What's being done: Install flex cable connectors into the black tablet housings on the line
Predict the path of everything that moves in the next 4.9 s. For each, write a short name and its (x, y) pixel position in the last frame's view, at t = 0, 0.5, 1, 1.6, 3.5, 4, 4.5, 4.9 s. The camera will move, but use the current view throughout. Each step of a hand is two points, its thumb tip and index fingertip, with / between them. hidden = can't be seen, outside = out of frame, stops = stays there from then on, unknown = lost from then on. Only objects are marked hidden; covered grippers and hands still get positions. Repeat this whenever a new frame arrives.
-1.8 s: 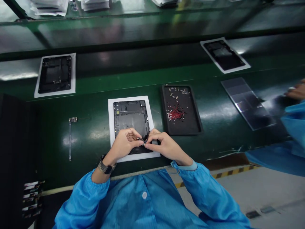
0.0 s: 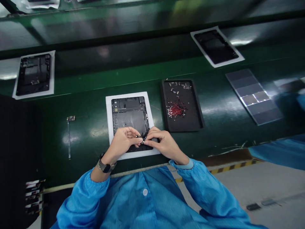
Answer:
black tablet housing on white sheet: (130, 123) (130, 123) (131, 127) (124, 105) (67, 64) stops
black tablet housing on white sheet: (216, 46) (216, 46) (216, 46) (216, 46) (187, 50) (184, 50) (173, 48) (121, 122)
flex cable with connector board: (143, 138) (143, 136) (132, 124) (132, 124) hidden hidden hidden hidden
flex cable with connector board: (69, 135) (69, 135) (69, 135) hidden hidden (57, 110) (47, 109) outside
left hand: (148, 141)/(139, 136) (145, 140)/(139, 137) (119, 101)/(119, 98) (116, 78)/(116, 79) unknown
right hand: (142, 141)/(144, 144) (142, 140)/(144, 143) (144, 133)/(138, 125) (144, 116)/(141, 105) (208, 48)/(213, 48) (202, 47)/(207, 46) (188, 42)/(186, 49) (140, 129)/(141, 130)

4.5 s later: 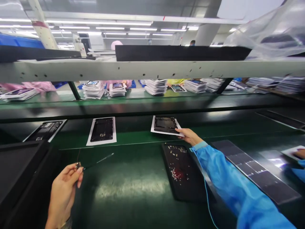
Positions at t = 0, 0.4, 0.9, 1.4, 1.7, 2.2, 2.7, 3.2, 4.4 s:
black tablet housing on white sheet: (166, 125) (131, 179) (128, 186) (128, 181) stops
flex cable with connector board: (95, 163) (89, 157) (120, 179) (118, 182) (128, 182) (133, 182) (134, 182) (135, 181) (137, 182)
left hand: (87, 169)/(80, 166) (74, 170)/(68, 169) (115, 184)/(108, 179) (123, 198)/(117, 196) (135, 202)/(130, 200) (139, 204)/(135, 202) (139, 204)/(135, 203) (138, 204)/(136, 205) (139, 205)/(137, 206)
right hand: (174, 124)/(174, 127) (147, 190)/(148, 193) (150, 206)/(145, 193) (137, 206)/(134, 210) (139, 203)/(138, 208) (140, 202)/(139, 207) (140, 203)/(138, 209) (141, 203)/(138, 208) (141, 204)/(139, 210)

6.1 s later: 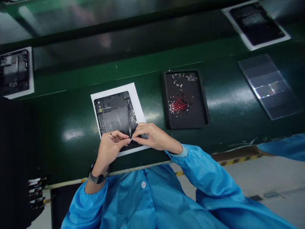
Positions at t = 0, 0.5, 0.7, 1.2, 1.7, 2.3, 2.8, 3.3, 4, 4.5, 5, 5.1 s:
black tablet housing on white sheet: (117, 120) (117, 120) (117, 120) (117, 120) (117, 120) (117, 120) (117, 120) (117, 120) (121, 123) (108, 65) (102, 60) (102, 60)
flex cable with connector board: (130, 122) (130, 121) (131, 122) (131, 122) (131, 123) (130, 122) (132, 124) (131, 124) (101, 61) stops
left hand: (131, 140)/(128, 139) (132, 140)/(129, 139) (132, 140)/(129, 139) (133, 141)/(130, 139) (134, 142)/(130, 141) (132, 140)/(129, 139) (134, 142)/(130, 140) (134, 142)/(131, 140) (105, 92)/(105, 94) (94, 21)/(91, 21) outside outside
right hand: (133, 139)/(131, 142) (132, 139)/(131, 143) (133, 140)/(131, 143) (133, 141)/(133, 142) (133, 142)/(133, 144) (133, 140)/(132, 142) (133, 142)/(134, 144) (133, 142)/(133, 144) (140, 121)/(135, 123) unknown

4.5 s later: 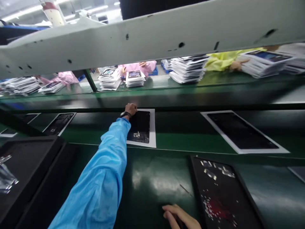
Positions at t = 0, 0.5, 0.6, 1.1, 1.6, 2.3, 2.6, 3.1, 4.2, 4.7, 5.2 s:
large black tray: (21, 178) (21, 178) outside outside outside outside outside outside outside stops
bunch of flex cables: hidden hidden hidden (23, 174) (25, 168) (27, 160) (31, 159) outside (111, 210) (110, 212) (105, 206)
left hand: (140, 108)/(138, 107) (37, 201)/(32, 193) outside outside unknown

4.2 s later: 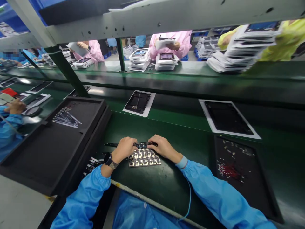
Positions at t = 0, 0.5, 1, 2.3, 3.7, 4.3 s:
bunch of flex cables: (142, 155) (143, 155) (138, 151) (138, 150) (131, 147) (128, 146)
left hand: (136, 147)/(136, 146) (133, 149)/(134, 146) (129, 139)/(129, 140) (129, 136)/(128, 134) (141, 159)/(146, 150) (138, 153)/(144, 148)
right hand: (147, 145)/(147, 144) (146, 145)/(147, 144) (136, 136)/(137, 137) (134, 130)/(137, 134) (250, 206)/(254, 193) (145, 151)/(140, 148)

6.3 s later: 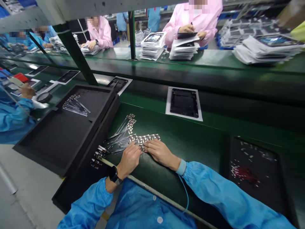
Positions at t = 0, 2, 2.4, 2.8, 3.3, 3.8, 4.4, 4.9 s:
black tablet housing on white sheet: (184, 102) hidden (176, 100) (182, 156) (173, 157) stops
bunch of flex cables: (133, 140) (132, 133) stops
flex cable with connector board: hidden hidden hidden hidden hidden (131, 132) (178, 154) (183, 159)
small wired component: hidden hidden hidden (235, 160) (251, 162) (253, 163) (205, 156) (196, 157)

